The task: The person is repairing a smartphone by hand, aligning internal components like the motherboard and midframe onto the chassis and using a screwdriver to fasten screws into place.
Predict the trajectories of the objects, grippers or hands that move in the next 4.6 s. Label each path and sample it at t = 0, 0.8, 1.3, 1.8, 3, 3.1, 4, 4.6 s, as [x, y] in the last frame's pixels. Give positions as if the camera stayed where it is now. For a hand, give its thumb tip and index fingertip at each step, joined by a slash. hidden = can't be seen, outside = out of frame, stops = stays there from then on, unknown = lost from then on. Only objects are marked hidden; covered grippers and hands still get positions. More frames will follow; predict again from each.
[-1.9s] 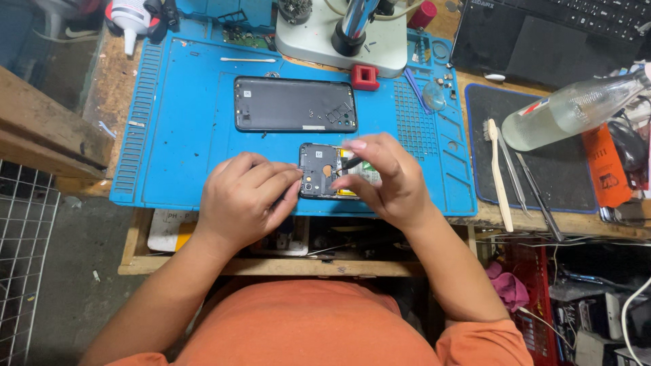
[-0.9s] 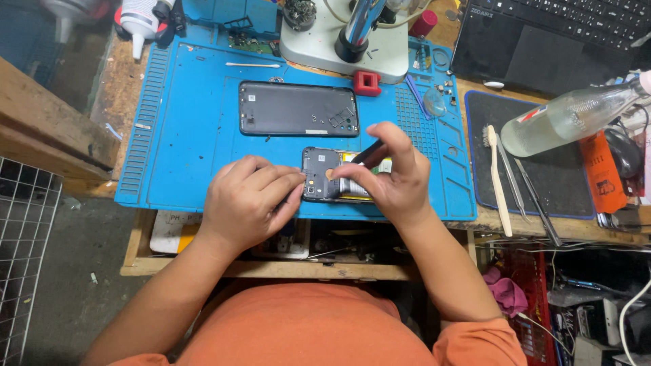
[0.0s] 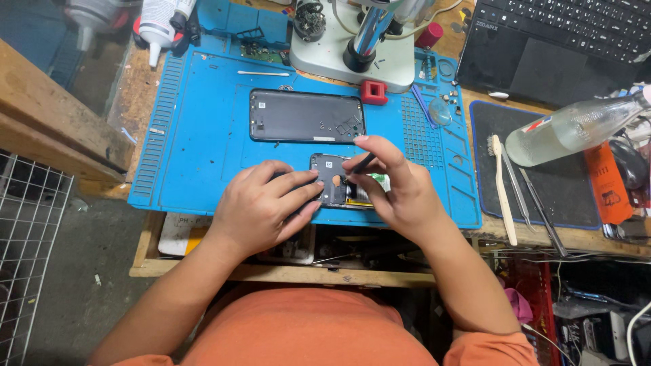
black precision screwdriver with yellow cap: [361, 166] [347, 98] [370, 90] [372, 90] [371, 109] [366, 113] [355, 120] [351, 124]
left hand: [315, 205]/[317, 186] [315, 205]/[317, 190] [314, 205]/[316, 189] [316, 150]/[310, 125] [314, 131]/[311, 122] stops
right hand: [356, 180]/[361, 140] [340, 115]/[355, 63] [360, 103]/[392, 46] [363, 98]/[397, 52] [361, 117]/[385, 72] [357, 121]/[378, 82] [345, 129]/[365, 89] [342, 141]/[360, 91]

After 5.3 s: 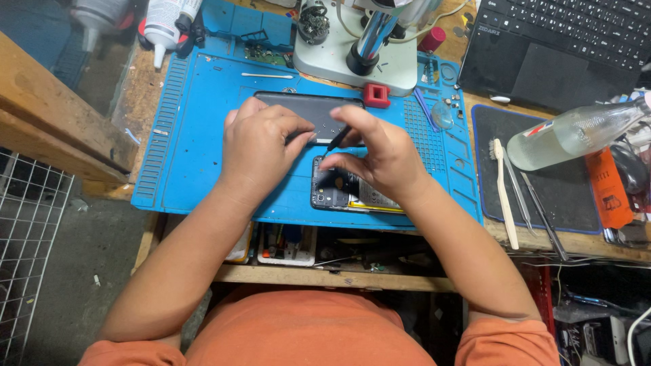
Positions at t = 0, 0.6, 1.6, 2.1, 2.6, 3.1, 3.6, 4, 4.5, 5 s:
black precision screwdriver with yellow cap: [338, 139] [335, 136] [334, 135] [377, 135] [384, 153] [381, 154] [386, 153] [378, 147] [370, 149] [354, 155]
left hand: [311, 139]/[308, 131] [311, 140]/[308, 132] [313, 143]/[309, 134] [326, 162]/[322, 153] [332, 167]/[330, 157] [332, 168]/[331, 157] [336, 180]/[333, 152] [328, 163]/[331, 154] [328, 166]/[330, 158] [316, 148]/[319, 141]
right hand: [327, 163]/[337, 112] [317, 152]/[321, 113] [327, 147]/[324, 109] [365, 146]/[404, 105] [370, 163]/[418, 135] [368, 166]/[415, 138] [370, 165]/[423, 135] [371, 156]/[404, 112] [365, 159]/[386, 119] [358, 166]/[340, 138]

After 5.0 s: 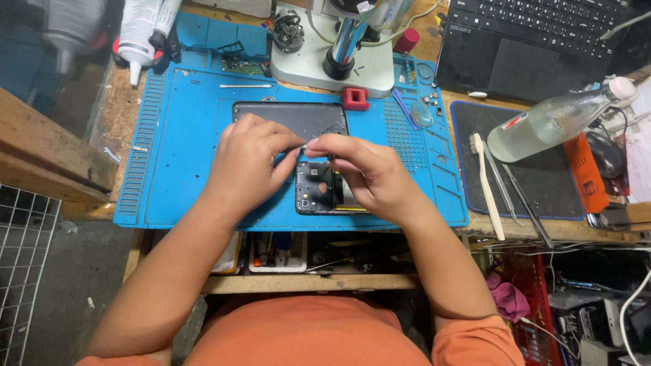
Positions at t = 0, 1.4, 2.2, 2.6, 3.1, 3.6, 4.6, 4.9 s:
black precision screwdriver with yellow cap: [331, 159] [338, 146] [326, 106] [327, 106] [333, 103] [332, 104] [366, 100] [346, 163]
left hand: [296, 154]/[298, 147] [294, 157]/[296, 151] [283, 152]/[286, 145] [283, 152]/[286, 145] [290, 151]/[288, 134] [294, 153]/[292, 143] stops
right hand: [337, 170]/[315, 143] [338, 157]/[332, 123] [318, 121]/[327, 68] [322, 117]/[330, 66] [328, 114]/[346, 56] [327, 113]/[349, 55] [349, 120]/[382, 61] [341, 175]/[358, 124]

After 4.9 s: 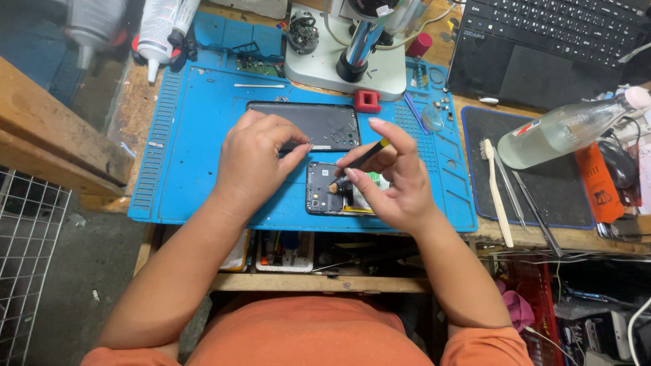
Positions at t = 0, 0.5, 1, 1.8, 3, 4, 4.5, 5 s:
black precision screwdriver with yellow cap: [358, 163] [343, 170] [327, 177] [331, 179] [332, 175] [363, 158] [365, 160] [368, 163]
left hand: [307, 150]/[301, 144] [307, 152]/[301, 144] [307, 152]/[301, 144] [307, 153]/[303, 147] [308, 152]/[303, 145] [318, 166]/[314, 157] [320, 166]/[315, 158] [322, 172]/[319, 160]
right hand: [352, 174]/[373, 124] [339, 180]/[348, 139] [332, 191]/[327, 162] [323, 190]/[321, 159] [323, 183]/[328, 151] [350, 168]/[391, 146] [349, 168]/[393, 147] [351, 170]/[406, 148]

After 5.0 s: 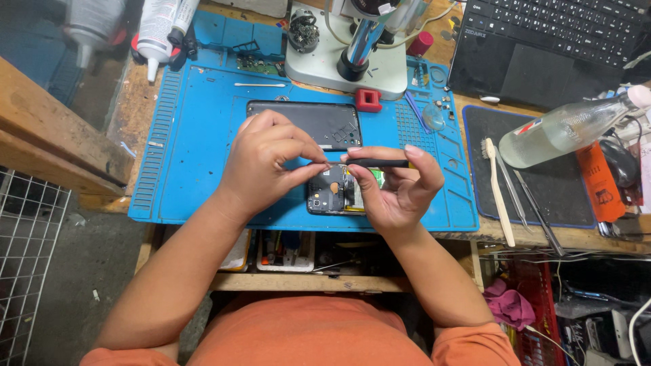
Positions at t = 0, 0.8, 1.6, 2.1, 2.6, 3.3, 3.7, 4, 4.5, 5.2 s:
black precision screwdriver with yellow cap: [370, 163] [372, 164] [383, 163] [380, 165] [381, 166] [345, 170] [344, 170] [343, 172] [328, 169] [327, 171]
left hand: [324, 171]/[320, 160] [318, 149]/[315, 148] [323, 167]/[324, 158] [323, 168]/[322, 159] [327, 176]/[325, 161] [311, 141]/[311, 140] [312, 141]/[312, 141] [312, 141]/[311, 143] [283, 113]/[293, 111] [280, 113]/[292, 114]
right hand: [353, 170]/[408, 148] [353, 174]/[404, 138] [364, 171]/[425, 149] [361, 170]/[420, 152] [357, 172]/[422, 151] [332, 180]/[359, 142] [332, 179]/[358, 142] [330, 180]/[355, 140] [327, 174]/[321, 151] [306, 182]/[324, 139]

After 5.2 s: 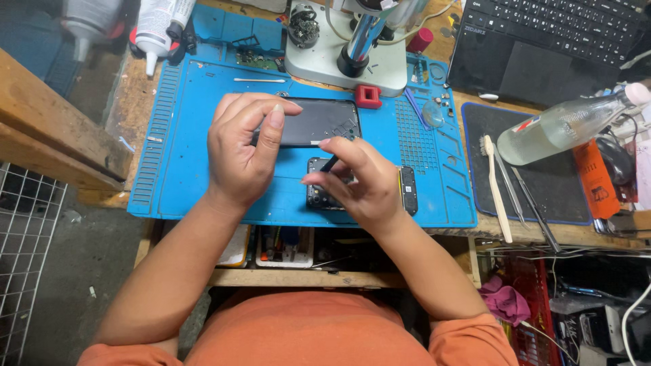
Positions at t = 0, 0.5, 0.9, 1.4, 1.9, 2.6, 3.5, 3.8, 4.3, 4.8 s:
black precision screwdriver with yellow cap: [327, 168] [321, 167] [323, 168] [392, 87] [348, 103] [361, 96] [367, 171] [380, 172] stops
left hand: [280, 108]/[292, 110] [282, 110]/[293, 113] [283, 111]/[293, 115] [285, 112]/[293, 116] [286, 111]/[294, 114] [294, 118]/[296, 116] [304, 128]/[307, 121] stops
right hand: [306, 179]/[324, 135] [316, 190]/[320, 149] [323, 183]/[316, 144] [380, 104]/[418, 43] [337, 119]/[356, 65] [346, 110]/[376, 55] [357, 183]/[383, 139] [368, 181]/[398, 137] stops

